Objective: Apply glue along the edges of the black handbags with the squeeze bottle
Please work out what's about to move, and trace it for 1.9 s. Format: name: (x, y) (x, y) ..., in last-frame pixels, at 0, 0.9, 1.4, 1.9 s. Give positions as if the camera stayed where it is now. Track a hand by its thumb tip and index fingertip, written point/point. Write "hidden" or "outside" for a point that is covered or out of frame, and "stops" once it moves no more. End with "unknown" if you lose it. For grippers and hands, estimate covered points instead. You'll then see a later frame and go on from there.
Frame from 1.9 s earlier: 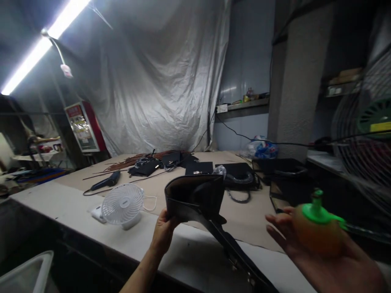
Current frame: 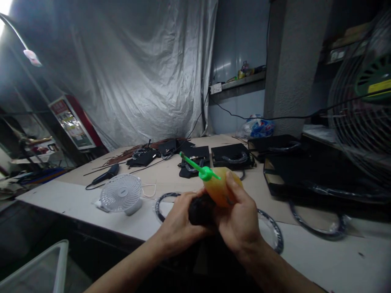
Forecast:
black handbag with plastic-wrapped handles: (208, 240) (214, 228) (209, 232) (208, 232)
glue squeeze bottle with green nozzle: hidden (290, 198) (269, 236) (249, 207)
left hand: (212, 227)/(210, 204) (196, 181)/(200, 176) (197, 182)/(194, 170) (204, 188)/(203, 181)

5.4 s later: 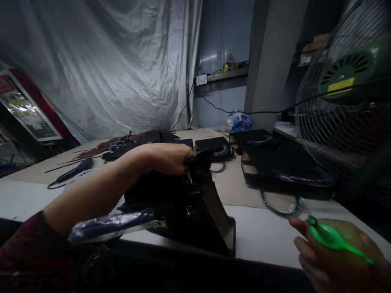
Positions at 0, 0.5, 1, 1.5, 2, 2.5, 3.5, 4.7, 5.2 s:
black handbag with plastic-wrapped handles: (180, 208) (195, 237) (199, 244) (204, 251) (205, 254) (205, 256) (205, 257) (204, 257) (202, 258)
glue squeeze bottle with green nozzle: hidden (332, 239) (312, 228) (289, 210) (285, 209) (283, 205) (288, 217) (297, 226) (302, 241)
left hand: (180, 173)/(184, 178) (214, 180)/(216, 181) unknown

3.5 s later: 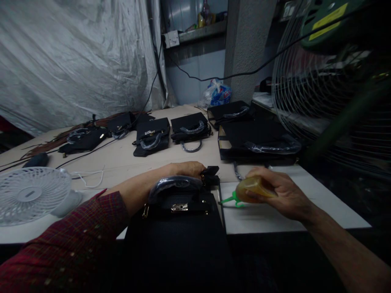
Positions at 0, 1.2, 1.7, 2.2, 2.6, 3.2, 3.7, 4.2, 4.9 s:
black handbag with plastic-wrapped handles: (178, 238) (177, 240) (175, 241) (172, 239) (170, 237) (170, 236) (170, 236) (178, 163) (160, 175)
glue squeeze bottle with green nozzle: (254, 190) (260, 199) (264, 212) (269, 219) (276, 224) (276, 231) (290, 237) (312, 222) (314, 220)
right hand: (243, 189)/(244, 181) (249, 200)/(250, 193) (255, 213)/(254, 204) (261, 222)/(259, 213) (268, 232)/(265, 221) (270, 240)/(268, 230) (282, 245)/(278, 226) (304, 220)/(310, 203) (302, 216)/(308, 197)

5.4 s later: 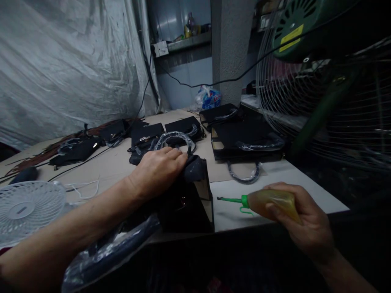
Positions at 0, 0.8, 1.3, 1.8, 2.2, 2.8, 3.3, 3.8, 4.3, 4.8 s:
black handbag with plastic-wrapped handles: (171, 199) (173, 202) (172, 200) (173, 204) (173, 209) (173, 214) (173, 215) (172, 218) stops
glue squeeze bottle with green nozzle: (272, 204) (237, 192) (239, 188) (234, 187) (230, 186) (230, 183) (235, 184) (232, 184) (230, 187) (231, 183)
left hand: (176, 164)/(181, 164) (177, 160)/(181, 157) (177, 160)/(181, 157) (179, 161)/(182, 160) (180, 165)/(184, 162) (181, 171)/(184, 167) stops
right hand: (264, 202)/(267, 192) (232, 193)/(231, 187) (234, 191)/(232, 184) (230, 190)/(227, 185) (224, 187)/(229, 183) (222, 182)/(229, 180) (224, 187)/(230, 182) (224, 184)/(230, 180) (221, 186)/(229, 184) (225, 183)/(229, 179)

